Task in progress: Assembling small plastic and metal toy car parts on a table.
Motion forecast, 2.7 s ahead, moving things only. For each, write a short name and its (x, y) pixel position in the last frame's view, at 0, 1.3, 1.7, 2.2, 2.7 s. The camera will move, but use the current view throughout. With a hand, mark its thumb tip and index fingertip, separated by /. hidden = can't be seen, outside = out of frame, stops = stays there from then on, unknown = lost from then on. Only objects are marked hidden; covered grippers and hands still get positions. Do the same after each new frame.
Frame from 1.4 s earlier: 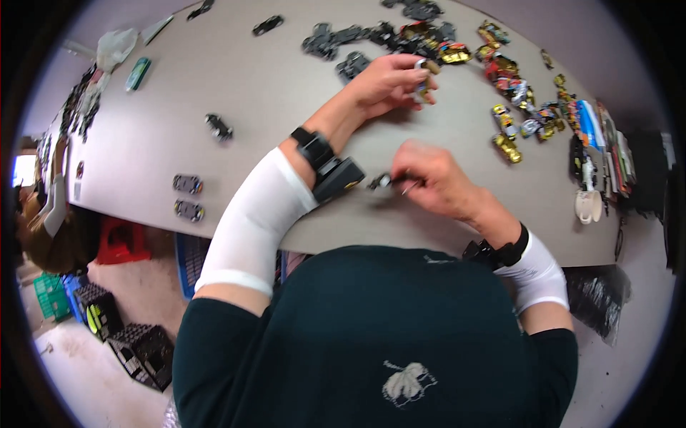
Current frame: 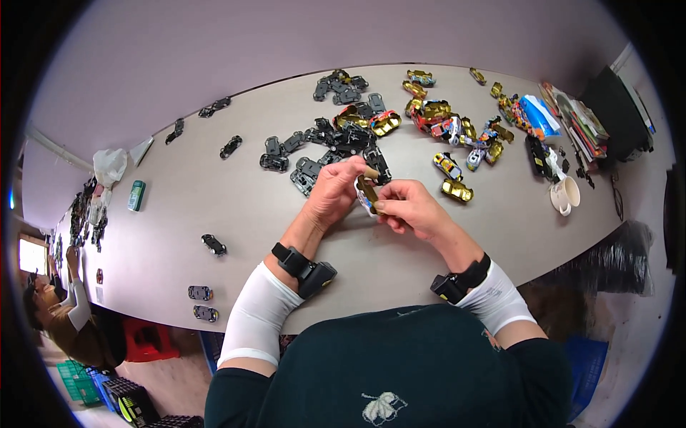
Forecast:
white and gold toy car shell: (367, 196) (413, 205) (413, 205) (406, 189) (393, 175)
black toy car chassis: hidden (375, 171) (365, 172) (379, 188) (372, 183)
left hand: (354, 166)/(370, 172) (367, 177)/(375, 162) (357, 167)/(368, 153) (372, 186)/(388, 172) (363, 181)/(375, 166)
right hand: (377, 204)/(378, 205) (388, 174)/(387, 182) (402, 182)/(413, 181) (415, 196)/(411, 199) (394, 187)/(393, 171)

